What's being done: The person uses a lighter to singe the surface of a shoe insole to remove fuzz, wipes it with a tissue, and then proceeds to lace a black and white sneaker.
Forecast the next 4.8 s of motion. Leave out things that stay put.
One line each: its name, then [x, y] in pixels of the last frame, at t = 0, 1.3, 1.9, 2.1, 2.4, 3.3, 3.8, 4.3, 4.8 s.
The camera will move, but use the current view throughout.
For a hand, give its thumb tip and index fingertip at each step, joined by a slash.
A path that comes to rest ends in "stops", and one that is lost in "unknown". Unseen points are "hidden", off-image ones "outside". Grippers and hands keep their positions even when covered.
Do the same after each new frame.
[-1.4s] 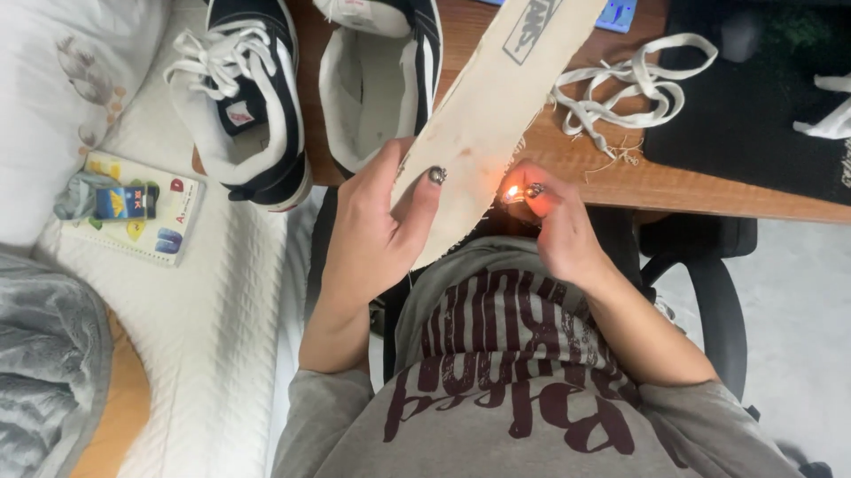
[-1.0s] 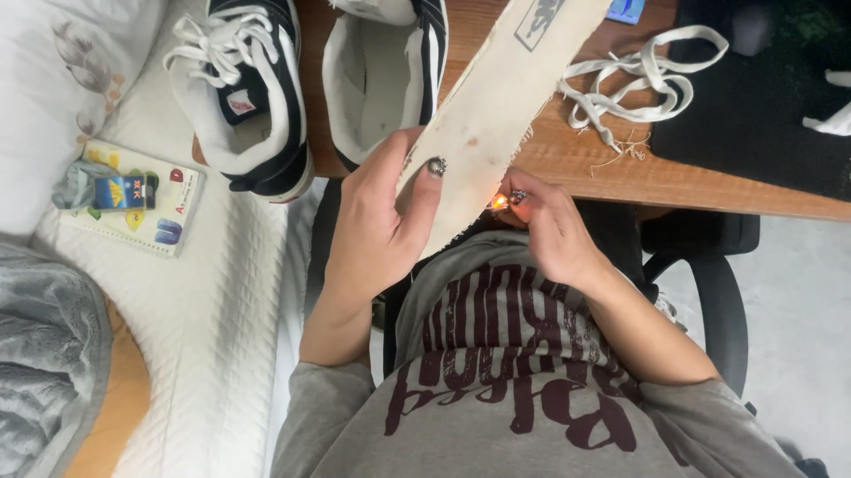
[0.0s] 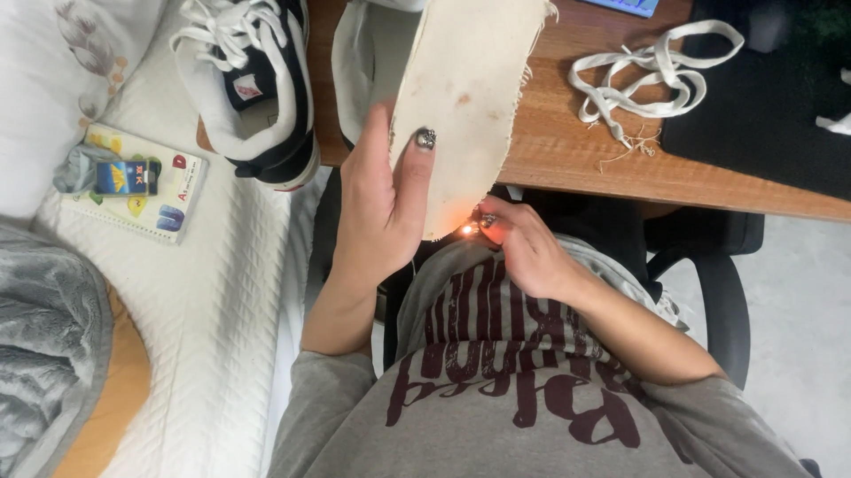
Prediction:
beige shoe insole: [468, 73] [513, 85] [451, 80] [452, 75] [458, 69] [533, 92] [523, 93] [529, 98] [543, 108]
yellow lighter: [484, 224] [617, 144] [562, 206] [526, 202] [590, 154] [575, 152] [574, 159] [560, 157] [584, 142]
left hand: [423, 136]/[426, 142] [441, 163]/[455, 137] [410, 153]/[406, 105] [411, 141]/[405, 92] [432, 127]/[423, 79] [475, 155]/[489, 105] [467, 155]/[481, 112] [469, 160]/[487, 116] [476, 168]/[500, 124]
right hand: [481, 217]/[476, 241] [643, 138]/[603, 135] [562, 186]/[536, 220] [536, 187]/[518, 224] [594, 162]/[582, 144] [581, 148]/[572, 175] [578, 158]/[562, 183] [576, 159]/[567, 182] [602, 144]/[587, 166]

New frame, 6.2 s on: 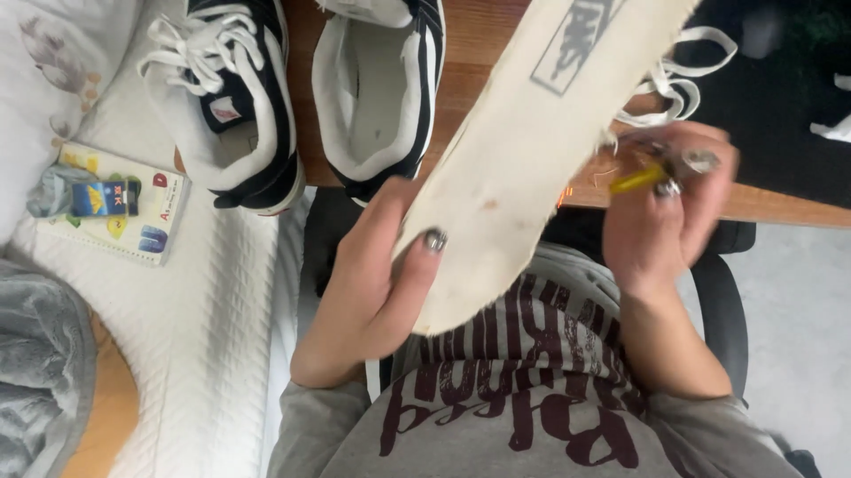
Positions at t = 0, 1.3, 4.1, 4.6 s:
beige shoe insole: [525, 153] [514, 125] [565, 188] outside
yellow lighter: [658, 174] [581, 257] hidden hidden
left hand: [433, 232]/[455, 213] [469, 177]/[473, 126] [511, 179]/[492, 152] [378, 178]/[327, 116]
right hand: [673, 173]/[676, 152] [603, 226]/[613, 237] [690, 148]/[692, 81] [837, 99]/outside

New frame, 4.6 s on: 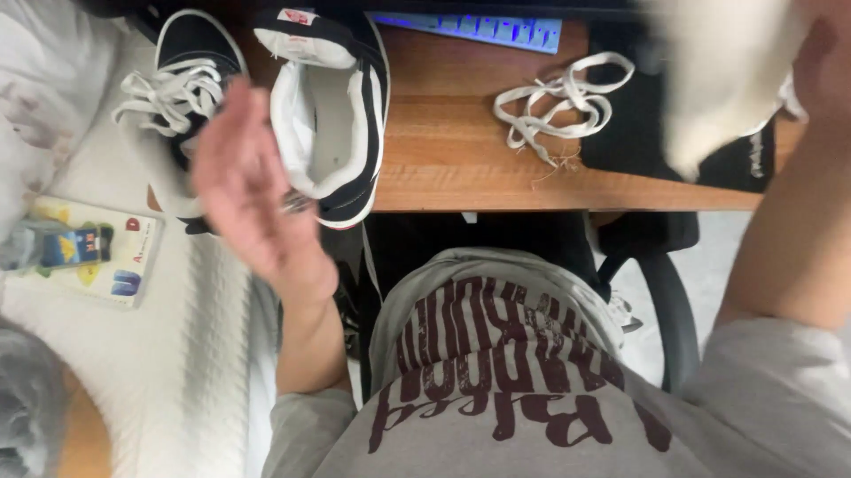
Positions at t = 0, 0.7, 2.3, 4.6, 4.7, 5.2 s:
beige shoe insole: [725, 60] [565, 137] [485, 37] [539, 91] [517, 80] [432, 68]
white tissue: [790, 96] [790, 96] [477, 121] hidden [717, 29] [415, 225]
left hand: [302, 178]/[248, 125] [279, 228]/[248, 138] [477, 185]/[461, 129] [448, 188]/[466, 127] [447, 191]/[462, 120] [388, 171]/[439, 130]
right hand: [691, 96]/[716, 75] [611, 191]/[625, 168] [486, 138]/[532, 92] unknown

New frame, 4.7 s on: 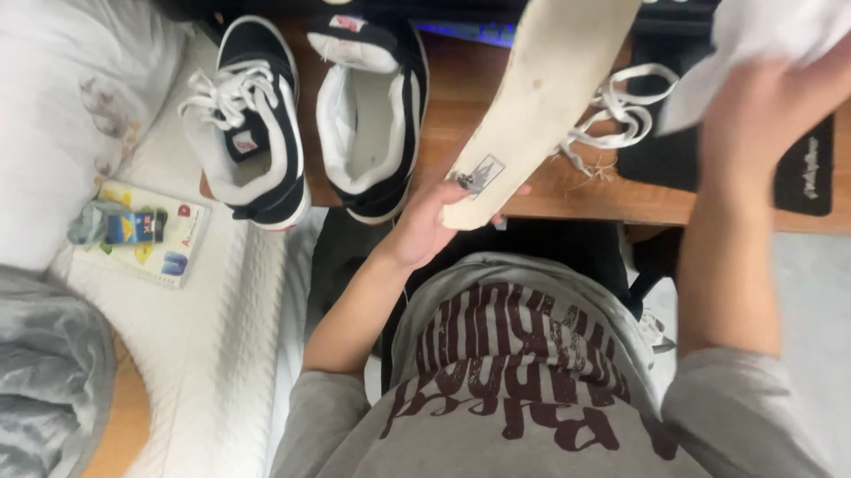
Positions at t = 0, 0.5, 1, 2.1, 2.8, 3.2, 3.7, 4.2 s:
beige shoe insole: [548, 86] [464, 72] [498, 95] [578, 103] [551, 98] [558, 153] [504, 107] [399, 75]
white tissue: [758, 40] [438, 221] [610, 100] [633, 101] [660, 94] [671, 114] [712, 83] [607, 104]
left hand: [472, 191]/[492, 124] [416, 169]/[468, 132] [457, 178]/[443, 105] [499, 207]/[512, 153] [487, 195]/[494, 135] [476, 222]/[476, 216] [455, 202]/[458, 181] [438, 158]/[396, 104]
right hand: [766, 33]/outside [447, 258]/[433, 231] [604, 118]/[627, 52] [641, 74]/[652, 63] [601, 115]/[609, 98] [623, 118]/[651, 84] [729, 86]/[741, 60] [571, 138]/[590, 106]

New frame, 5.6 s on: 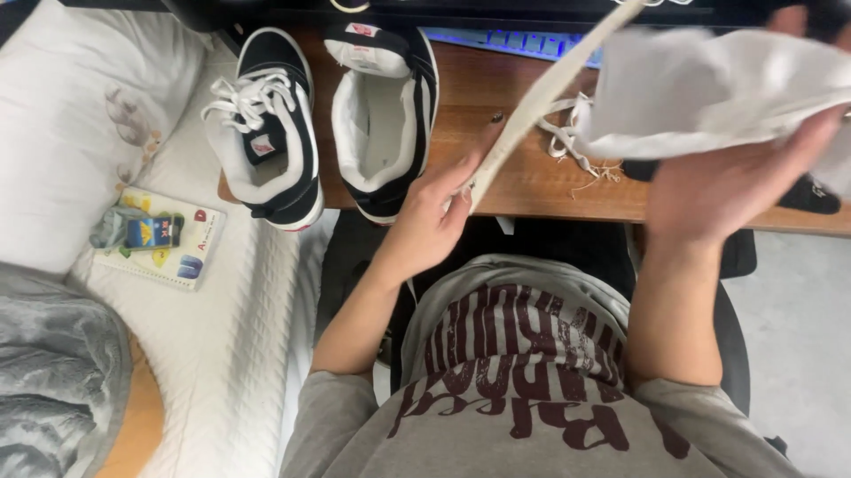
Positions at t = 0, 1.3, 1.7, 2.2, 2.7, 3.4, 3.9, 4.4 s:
beige shoe insole: [543, 100] [340, 109] [400, 96] [432, 129] [461, 133] [375, 115] [225, 126] [335, 176]
white tissue: [718, 93] [518, 174] [450, 242] [638, 190] [531, 187] [457, 195] [710, 151] [755, 166]
left hand: [471, 188]/[485, 143] [374, 140]/[308, 117] [395, 149]/[371, 119] [405, 161]/[388, 109] [431, 172]/[419, 130] [356, 150]/[336, 143] [206, 169]/[170, 150] [320, 181]/[353, 175]
right hand: [818, 117]/[831, 39] [555, 184]/[557, 181] [475, 264]/[448, 225] [768, 152]/[778, 93] [522, 153]/[491, 157] [479, 260]/[457, 261] [816, 159]/[785, 118] unknown

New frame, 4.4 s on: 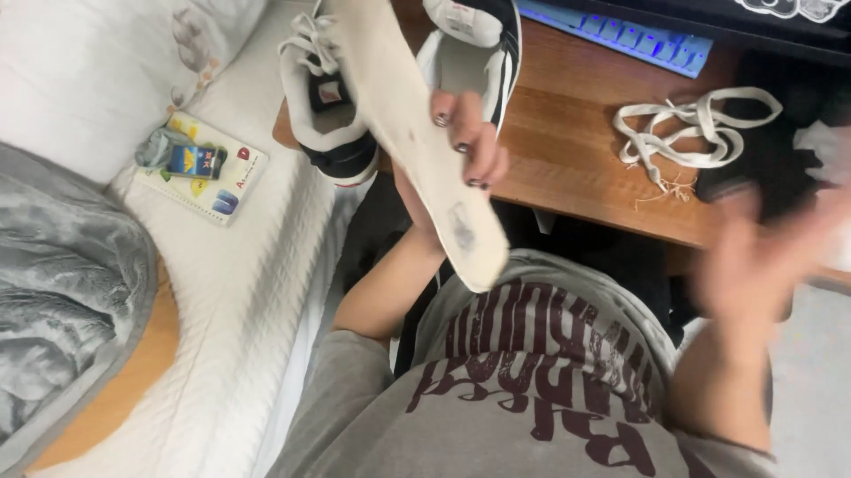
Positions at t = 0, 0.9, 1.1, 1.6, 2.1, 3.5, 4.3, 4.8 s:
beige shoe insole: [419, 133] [513, 183] [523, 187] [758, 129] [764, 110] [672, 130] stops
white tissue: [827, 159] [827, 159] [827, 159] [827, 159] hidden outside [621, 142] [517, 152]
black and white sneaker without laces: [472, 60] [472, 60] [472, 60] [472, 87] [531, 116] [520, 141] [516, 118] [519, 125]
left hand: [408, 135]/[445, 135] [498, 235]/[523, 196] [534, 237]/[539, 105] [459, 188]/[458, 146] [596, 212]/[597, 168] [493, 107]/[491, 59] [479, 144]/[472, 86] [482, 152]/[468, 97]

